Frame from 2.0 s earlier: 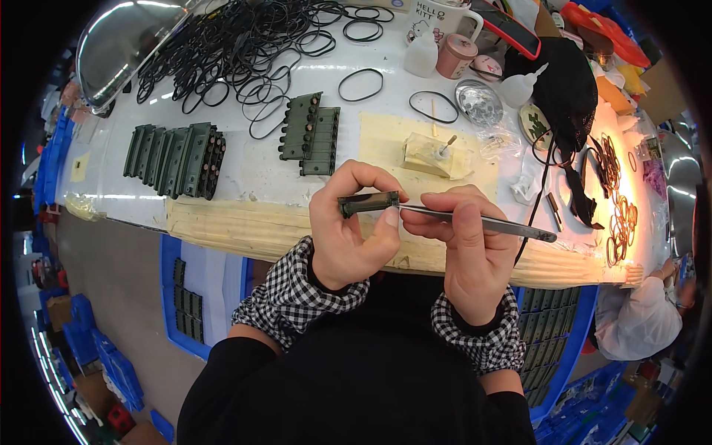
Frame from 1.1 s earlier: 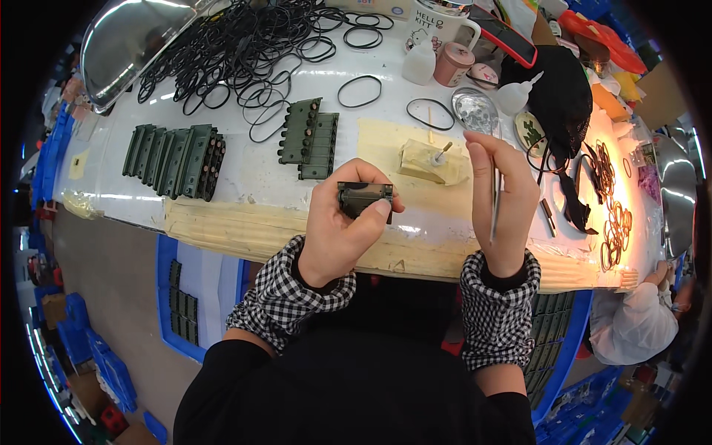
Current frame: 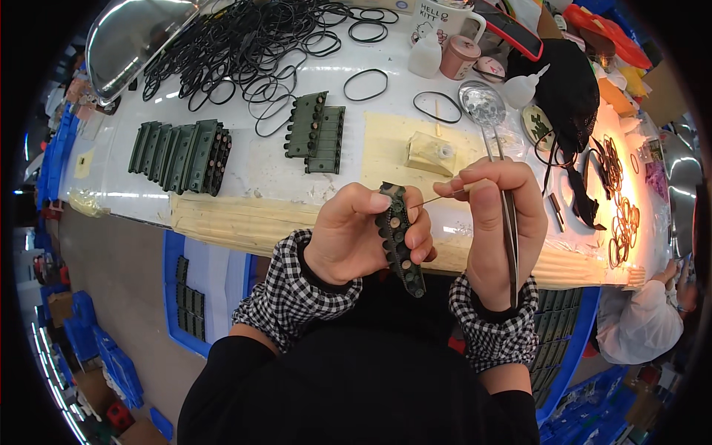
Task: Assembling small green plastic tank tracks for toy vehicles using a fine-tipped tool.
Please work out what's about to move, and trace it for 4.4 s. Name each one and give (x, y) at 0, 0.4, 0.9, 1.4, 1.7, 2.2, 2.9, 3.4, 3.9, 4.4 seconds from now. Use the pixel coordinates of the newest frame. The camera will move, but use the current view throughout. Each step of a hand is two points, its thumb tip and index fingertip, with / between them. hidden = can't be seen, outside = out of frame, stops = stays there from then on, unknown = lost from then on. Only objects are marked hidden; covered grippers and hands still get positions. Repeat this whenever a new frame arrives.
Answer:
green plastic tank chassis: (400, 238) (401, 243) (396, 239) (384, 198) (398, 202) (402, 205) (391, 197) (413, 237) (414, 252) (414, 255)
metal tweezers: (507, 217) (493, 215) (517, 200) (505, 208) (500, 216) (501, 222) (474, 179) (484, 234) stops
fine-tipped glue applicator: (443, 196) (434, 195) (457, 160) (469, 153) (446, 197) (446, 199) (452, 140) stops
left hand: (375, 193)/(409, 214) (379, 197)/(413, 221) (374, 196)/(405, 218) (395, 201)/(406, 189) (405, 222)/(415, 195) (404, 222)/(415, 195) (389, 215)/(407, 175) (410, 251)/(421, 220) (408, 266)/(424, 231) (410, 274)/(428, 235)
right hand: (479, 184)/(466, 179) (466, 179)/(450, 183) (489, 154)/(485, 152) (484, 151)/(489, 150) (475, 182)/(467, 178) (466, 185)/(467, 184) (460, 145)/(469, 136) (440, 223)/(435, 208) (443, 240)/(438, 224) (443, 244)/(439, 230)

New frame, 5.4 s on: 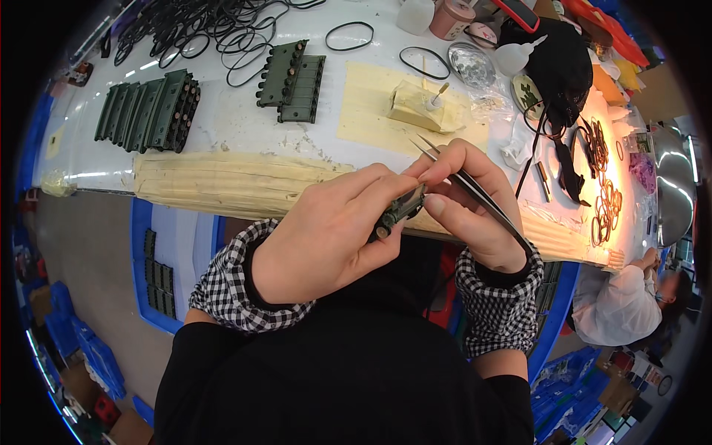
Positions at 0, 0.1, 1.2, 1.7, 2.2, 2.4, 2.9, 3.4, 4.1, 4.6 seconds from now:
green plastic tank chassis: (400, 209) (398, 206) (372, 188) (361, 190) (374, 184) (380, 189) (377, 191) (359, 194) (367, 196) (373, 197)
metal tweezers: (474, 189) (472, 189) (569, 228) hidden hidden hidden hidden hidden hidden hidden
left hand: (393, 230)/(415, 185) (391, 229)/(412, 184) (376, 171)/(389, 153) (358, 167)/(374, 152) (370, 163)/(383, 150) (378, 168)/(391, 156) (375, 169)/(388, 158) (355, 172)/(370, 160) unknown
right hand: (428, 198)/(428, 181) (426, 196)/(424, 179) (575, 184)/(578, 158) (609, 164)/(609, 168) (612, 199)/(617, 196) (599, 198)/(604, 192) (613, 214)/(620, 211) (610, 182)/(612, 184) (598, 163)/(597, 154) (621, 175)/(623, 176)

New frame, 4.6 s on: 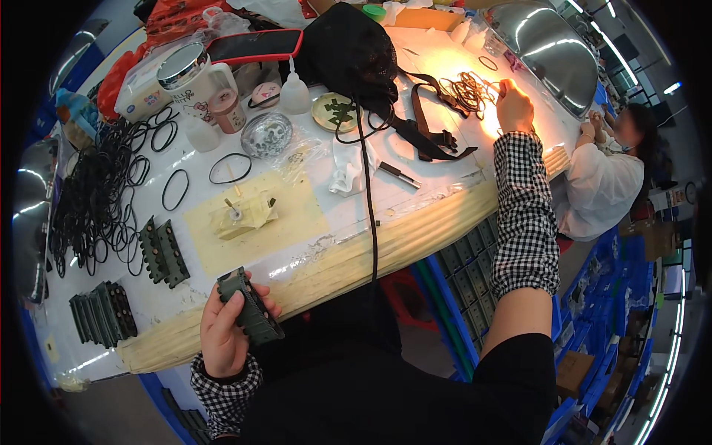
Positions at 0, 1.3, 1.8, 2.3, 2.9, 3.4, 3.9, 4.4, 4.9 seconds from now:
green plastic tank chassis: (250, 306) (262, 308) (275, 318) (254, 330) (234, 327) (233, 328) (232, 328) (229, 321) (235, 304)
metal tweezers: hidden (373, 230) (343, 234) (346, 249) (338, 254) (334, 250) (330, 249) (332, 254) (343, 246)
black rubber track loop: hidden (302, 258) (282, 257) (279, 261) (275, 292) (275, 292) (274, 290) (264, 290) (292, 273)
left hand: (235, 292)/(245, 275) (247, 294)/(272, 261) (282, 323)/(283, 266) (249, 328)/(274, 287) (213, 310)/(245, 263) (209, 313)/(245, 264) (207, 311)/(241, 263) (211, 310)/(234, 262) (213, 285)/(236, 253)
right hand: (500, 85)/(503, 85) (326, 238)/(316, 229) (289, 237)/(281, 238) (297, 243)/(283, 229) (291, 275)/(293, 283) (293, 265)/(294, 278) (295, 254)/(285, 276) (295, 274)/(281, 267) (301, 262)/(296, 260)

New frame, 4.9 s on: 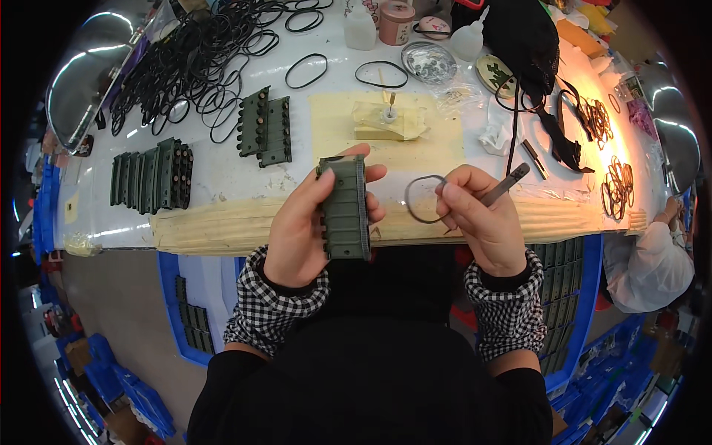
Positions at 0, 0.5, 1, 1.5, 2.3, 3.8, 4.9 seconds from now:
green plastic tank chassis: (345, 208) (381, 215) (374, 209) (373, 207) (365, 204) (362, 239) (371, 250)
metal tweezers: (492, 195) (458, 213) (459, 203) (452, 191) (417, 222) (439, 225) (449, 251)
black rubber track loop: (426, 199) (389, 184) (387, 183) (390, 183) (389, 176) (389, 218) (393, 238)
left hand: (332, 176)/(367, 156) (380, 203)/(371, 161) (390, 227)/(362, 165) (393, 226)/(357, 161) (386, 224)/(346, 159) (367, 206)/(394, 190) (387, 230)/(405, 200)
right hand: (445, 192)/(433, 188) (399, 201)/(402, 192) (399, 193)/(401, 189) (398, 192)/(404, 191) (381, 216)/(395, 210) (389, 193)/(385, 180) (406, 213)/(405, 203)

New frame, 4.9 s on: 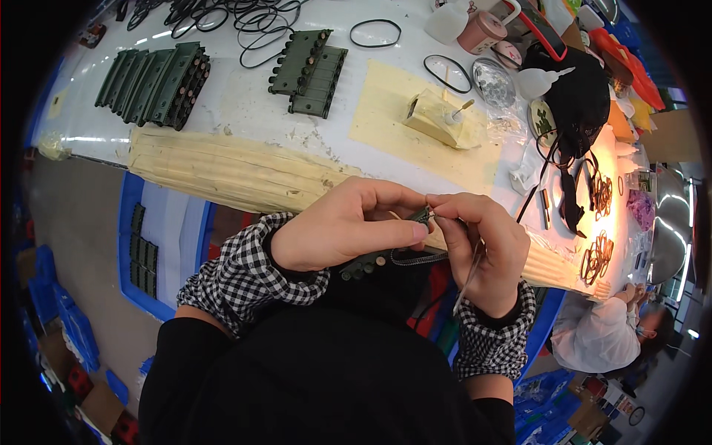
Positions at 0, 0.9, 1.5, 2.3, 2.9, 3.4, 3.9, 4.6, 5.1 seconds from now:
metal tweezers: (472, 271) (462, 284) (478, 266) (471, 278) (469, 281) (471, 280) (463, 279) stops
left hand: (420, 231)/(438, 205) (422, 243)/(442, 215) (421, 232)/(435, 226) (422, 231)/(440, 218) (429, 226)/(444, 217) (428, 224)/(446, 212) (423, 218)/(438, 201) (417, 224)/(426, 180) (418, 236)/(436, 187)

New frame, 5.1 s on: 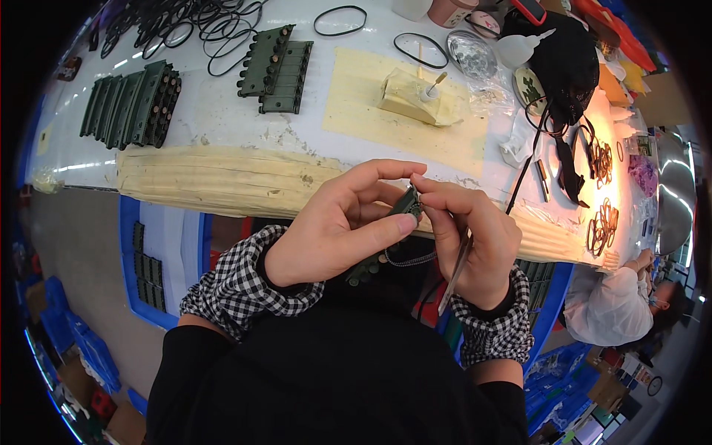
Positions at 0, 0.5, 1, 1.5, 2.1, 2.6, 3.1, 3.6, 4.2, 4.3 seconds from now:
green plastic tank chassis: (387, 234) (387, 235) (386, 229) (386, 237) (400, 238) (404, 235) (377, 242) stops
metal tweezers: (458, 265) (453, 267) (460, 263) (469, 256) (457, 254) (454, 248) (465, 260) (462, 261) (471, 261) (470, 262)
black rubber track loop: (411, 238) (410, 236) (408, 224) (415, 229) (416, 240) (421, 233) (404, 237) (405, 237) (409, 241) (409, 243)
left hand: (403, 222)/(418, 169) (406, 220)/(416, 161) (403, 203)/(411, 156) (406, 214)/(416, 173) (412, 225)/(427, 175) (416, 217)/(427, 174) (403, 217)/(423, 183) (408, 212)/(422, 174) (406, 222)/(422, 186) (407, 226)/(425, 190)
right hand: (426, 207)/(432, 197) (424, 207)/(428, 197) (425, 205)/(430, 196) (434, 199)/(434, 190) (434, 192)/(440, 188) (438, 184)/(442, 184) (427, 203)/(432, 197) (429, 208)/(433, 198) stops

